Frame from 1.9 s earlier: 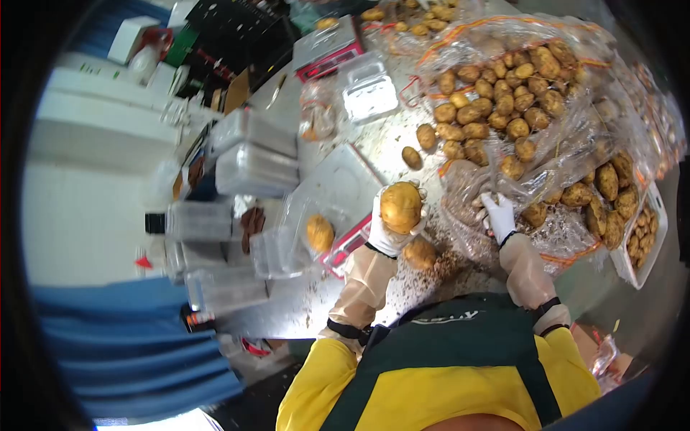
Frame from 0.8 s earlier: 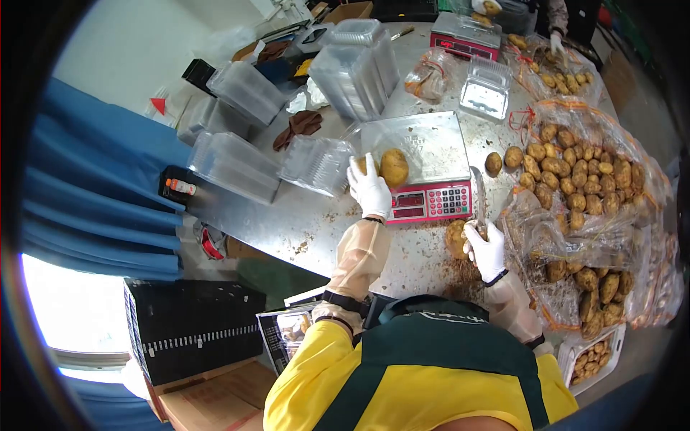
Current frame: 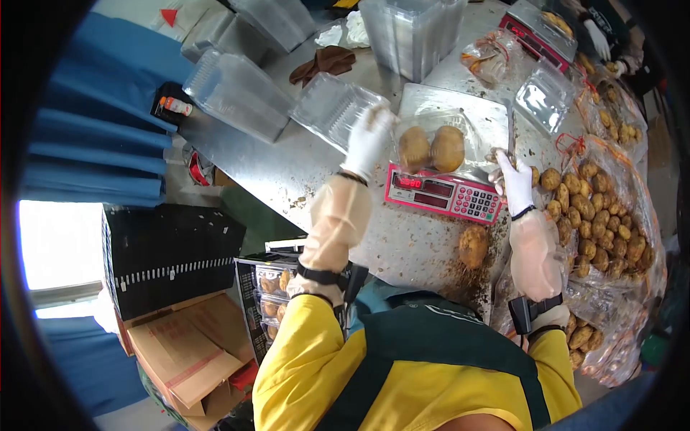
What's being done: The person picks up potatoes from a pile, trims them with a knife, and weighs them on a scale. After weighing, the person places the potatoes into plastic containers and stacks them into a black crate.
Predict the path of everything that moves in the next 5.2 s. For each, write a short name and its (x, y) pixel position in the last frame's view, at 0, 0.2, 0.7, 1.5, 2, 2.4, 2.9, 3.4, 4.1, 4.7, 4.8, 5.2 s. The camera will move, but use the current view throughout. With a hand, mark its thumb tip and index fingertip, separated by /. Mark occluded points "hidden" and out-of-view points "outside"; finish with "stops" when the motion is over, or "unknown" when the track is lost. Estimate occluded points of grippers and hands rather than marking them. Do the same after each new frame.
curved knife: (510, 153) (489, 140) (476, 136) (441, 205) (487, 234) (503, 296) (513, 319) (526, 316) (599, 269) (612, 280) (614, 282) (621, 289)
oval brown potato: (414, 149) (414, 148) (415, 146) (278, 339) hidden hidden hidden hidden hidden hidden hidden hidden
clear plastic clamshell container: (444, 138) (439, 143) (439, 136) (289, 338) hidden hidden hidden hidden hidden hidden hidden hidden
oblong muddy potato: (473, 246) (473, 246) (473, 246) (473, 246) (473, 246) (473, 246) (473, 246) (473, 246) (494, 259) (451, 155) (450, 159) (439, 154)
clear plastic clamshell container: hidden hidden hidden hidden hidden (347, 111) (353, 120) (433, 173) (470, 160) stops
left hand: (390, 122)/(383, 107) (406, 173)/(385, 151) (387, 176)/(385, 170) (271, 345)/(272, 341) (261, 249)/(248, 244) (359, 137)/(353, 134) (328, 118)/(328, 117) (449, 211)/(463, 200) (514, 260)/(525, 248) (473, 156)/(477, 134) (473, 161)/(477, 134) (495, 173)/(507, 139)
right hand: (498, 155)/(494, 160) (480, 150)/(481, 149) (470, 168)/(472, 160) (436, 233)/(435, 225) (477, 253)/(478, 254) (496, 305)/(497, 303) (501, 323)/(500, 320) (517, 319)/(516, 315) (590, 278)/(587, 276) (585, 250)/(593, 244) (588, 248)/(598, 244) (615, 292)/(615, 278)

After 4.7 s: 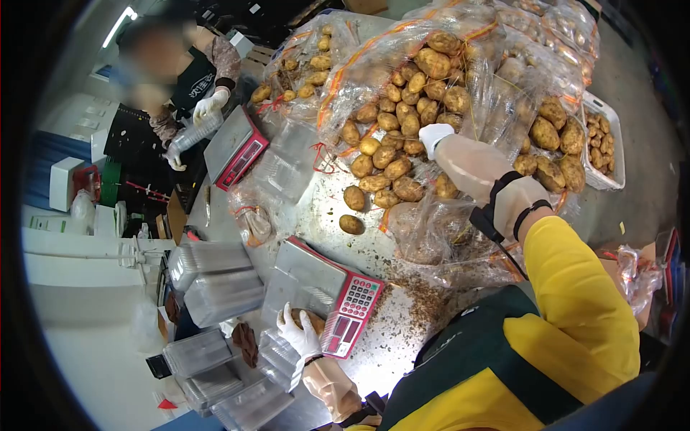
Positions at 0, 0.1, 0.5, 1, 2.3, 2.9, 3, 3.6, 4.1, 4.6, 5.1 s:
curved knife: (457, 137) (460, 133) (471, 116) (493, 130) hidden (544, 194) (524, 197) (496, 214) (496, 223) (493, 219) (488, 223)
large tan potato: hidden hidden (453, 142) (468, 168) (646, 125) hidden hidden hidden hidden hidden hidden
large oval yellow potato: (446, 185) (446, 185) (446, 185) (446, 185) (447, 185) (423, 195) (430, 201) (445, 260) (474, 245) (474, 248) (468, 255)
left hand: (304, 315)/(288, 306) (306, 319)/(286, 310) (309, 317)/(278, 312) (466, 213)/(428, 174) (445, 188)/(434, 174) (428, 206)/(402, 184) (420, 212)/(407, 191) (430, 252)/(427, 237) (460, 263)/(447, 231) (456, 261)/(448, 240) (440, 257)/(439, 243)
right hand: (432, 156)/(428, 138) (428, 154)/(427, 132) (473, 133)/(457, 127) (496, 157)/(476, 152) (644, 143)/(634, 136) (540, 216)/(532, 206) (526, 216)/(516, 200) (481, 233)/(473, 224) (490, 229)/(467, 253) (496, 228)/(470, 260) (490, 229)/(464, 253)

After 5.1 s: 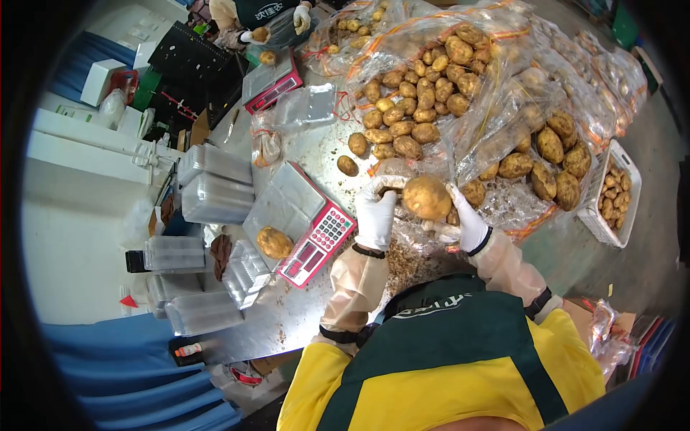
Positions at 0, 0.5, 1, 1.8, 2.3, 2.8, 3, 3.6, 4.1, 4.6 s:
curved knife: (452, 175) (453, 172) (455, 171) (439, 179) (430, 185) (391, 189) (384, 203) (365, 220) (289, 196) (280, 173)
oblong muddy potato: (274, 242) (274, 242) (274, 242) (274, 242) (274, 242) (274, 242) (274, 242) (274, 242) (273, 241) (289, 236)
large oval yellow potato: (427, 198) (429, 193) (428, 194) (414, 203) (385, 220) (368, 239) (312, 222) (282, 229) (279, 229) (289, 223)
left hand: (400, 190)/(403, 177) (411, 197)/(411, 172) (405, 196)/(407, 173) (389, 185)/(395, 175) (381, 222)/(378, 201) (347, 231)/(359, 221) (297, 223)/(299, 215) (231, 282)/(224, 278) (266, 249)/(247, 241) (252, 247)/(245, 237)
right hand: (452, 180)/(424, 195) (453, 183)/(425, 195) (450, 182)/(425, 195) (424, 202)/(423, 208) (412, 212)/(406, 210) (383, 219)/(381, 220) (376, 227)/(372, 230) (360, 237)/(355, 233) (295, 214)/(297, 206) (281, 186)/(284, 180)

